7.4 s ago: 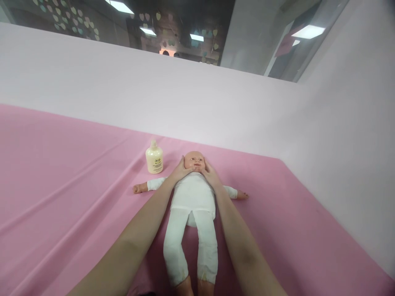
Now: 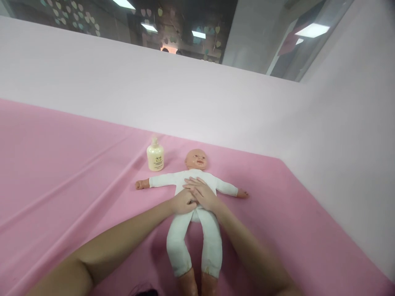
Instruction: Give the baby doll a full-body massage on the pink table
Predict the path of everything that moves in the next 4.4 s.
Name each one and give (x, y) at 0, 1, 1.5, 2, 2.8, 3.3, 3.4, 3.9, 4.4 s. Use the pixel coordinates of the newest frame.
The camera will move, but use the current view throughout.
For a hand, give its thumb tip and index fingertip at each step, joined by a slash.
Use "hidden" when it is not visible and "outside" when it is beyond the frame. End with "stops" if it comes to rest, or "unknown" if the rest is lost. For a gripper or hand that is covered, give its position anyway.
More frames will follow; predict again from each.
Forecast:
left hand: (195, 202)/(197, 207) (191, 180)/(193, 170) (195, 199)/(202, 204) (188, 180)/(191, 172) (182, 177)/(183, 171) (181, 176)/(183, 171) (181, 176)/(183, 171) (182, 176)/(183, 173) (185, 178)/(180, 186)
right hand: (192, 187)/(183, 185) (206, 183)/(201, 185) (195, 186)/(188, 180) (214, 178)/(213, 175) (194, 184)/(197, 173) (162, 263)/(154, 248) (159, 281)/(150, 270) (188, 207)/(183, 193) (208, 184)/(206, 189)

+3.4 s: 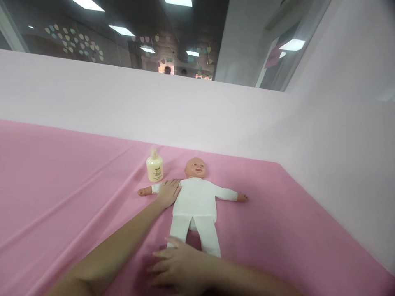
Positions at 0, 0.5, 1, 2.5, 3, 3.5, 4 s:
baby doll in white outfit: (194, 207) (196, 207) (195, 207) (194, 197) (196, 197) (197, 203) (197, 205)
left hand: (181, 186)/(182, 181) (182, 186)/(183, 183) (184, 188)/(180, 196) (182, 184)/(177, 186) (181, 180)/(173, 174) (173, 178)/(168, 173) (174, 178)/(169, 171)
right hand: outside/(150, 289) (188, 217)/(182, 203) (208, 193)/(206, 198) (210, 189)/(230, 181) (228, 183)/(226, 180) unknown

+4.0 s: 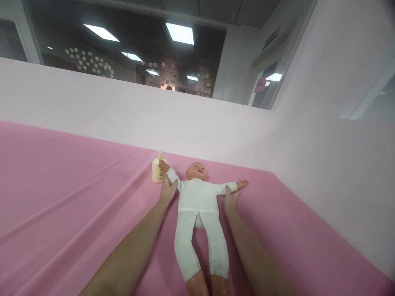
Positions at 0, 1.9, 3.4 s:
left hand: (176, 180)/(171, 173) (182, 185)/(181, 175) (180, 187)/(187, 178)
right hand: (229, 187)/(244, 181) (218, 190)/(230, 181) (215, 192)/(211, 186)

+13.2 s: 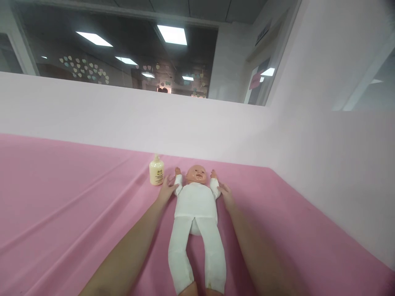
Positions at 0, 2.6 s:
left hand: (179, 183)/(172, 174) (180, 190)/(181, 184)

